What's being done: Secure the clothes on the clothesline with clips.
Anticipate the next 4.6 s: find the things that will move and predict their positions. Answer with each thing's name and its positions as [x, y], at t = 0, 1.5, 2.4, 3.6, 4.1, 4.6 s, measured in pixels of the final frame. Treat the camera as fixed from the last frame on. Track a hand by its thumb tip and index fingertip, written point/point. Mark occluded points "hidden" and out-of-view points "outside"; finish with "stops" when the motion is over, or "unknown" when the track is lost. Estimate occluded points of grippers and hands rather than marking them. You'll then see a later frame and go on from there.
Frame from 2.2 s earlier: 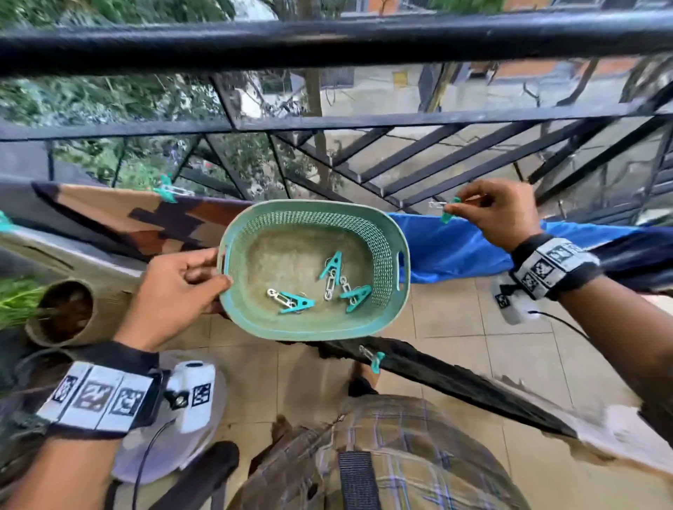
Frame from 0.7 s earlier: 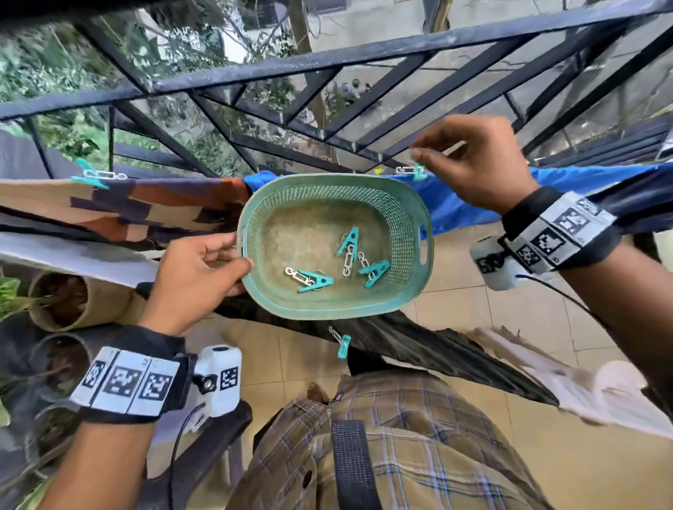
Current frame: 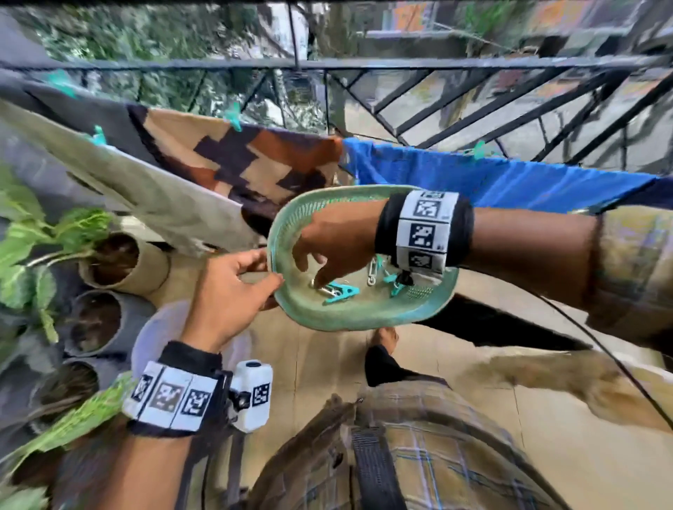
green plastic basket: [360, 268] outside outside outside outside outside
teal clothes clip: [339, 292] [574, 448] outside outside stops
teal clothes clip: [376, 267] [376, 267] [376, 267] [376, 267] [376, 267] outside
left hand: [279, 280]/[288, 261] [641, 501]/[657, 468] [599, 412]/[605, 395] outside outside outside
right hand: [312, 284]/[299, 267] [606, 475]/[597, 454] outside outside outside outside/[663, 461]

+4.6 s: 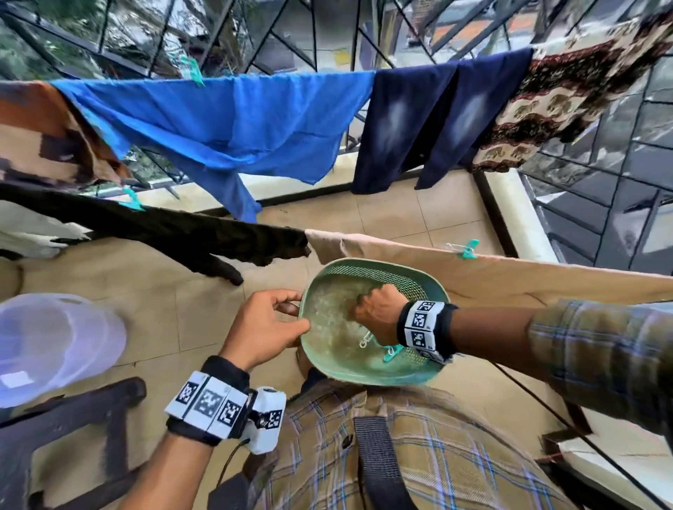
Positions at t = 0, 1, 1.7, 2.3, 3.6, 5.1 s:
green plastic basket: [370, 323] [260, 284] [382, 134] [433, 134] [467, 137] outside
teal clothes clip: [367, 336] [265, 256] [465, 100] [417, 80] [423, 61] [423, 61]
left hand: [307, 324]/[314, 300] [180, 282]/[184, 264] [311, 136]/[323, 118] [379, 142]/[388, 124] [414, 144]/[416, 126] [628, 144]/[609, 132]
right hand: [369, 320]/[361, 310] [213, 264]/[200, 231] [482, 73]/[490, 60] [443, 48]/[444, 47] [475, 129]/[471, 124] [606, 159]/[603, 159]

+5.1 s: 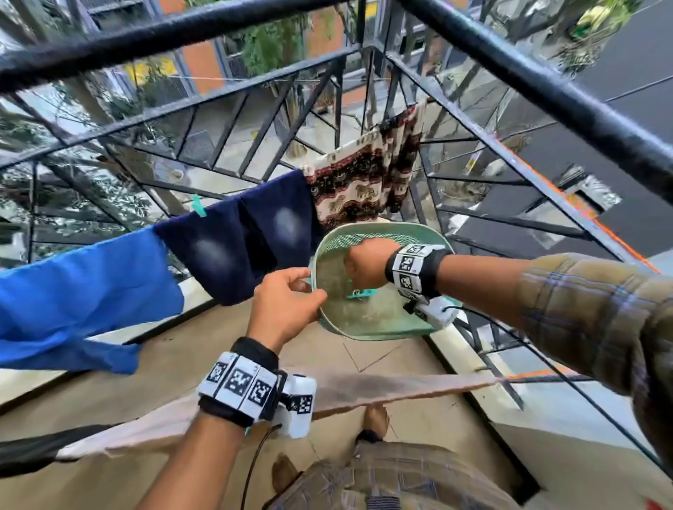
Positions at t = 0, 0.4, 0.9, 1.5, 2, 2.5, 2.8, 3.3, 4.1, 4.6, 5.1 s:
green plastic basket: [381, 284] [419, 259] [408, 260] [350, 237] [347, 231] [344, 224] [334, 222] [279, 259] outside outside outside
teal clothes clip: [362, 293] [395, 281] [386, 255] [375, 140] [352, 143] [353, 140] [353, 140] [353, 140] hidden hidden hidden
left hand: [327, 293]/[323, 272] [361, 271]/[355, 254] [354, 274]/[360, 257] [304, 252]/[305, 239] [303, 241]/[305, 227] [299, 235]/[298, 222] [283, 239]/[286, 221] [212, 318]/[208, 303] outside outside outside
right hand: [356, 279]/[360, 274] [403, 299]/[389, 265] [385, 265]/[376, 249] [375, 145]/[374, 135] [356, 144]/[353, 138] [360, 140]/[354, 121] [380, 153]/[381, 148] [333, 235]/[334, 236] outside outside outside

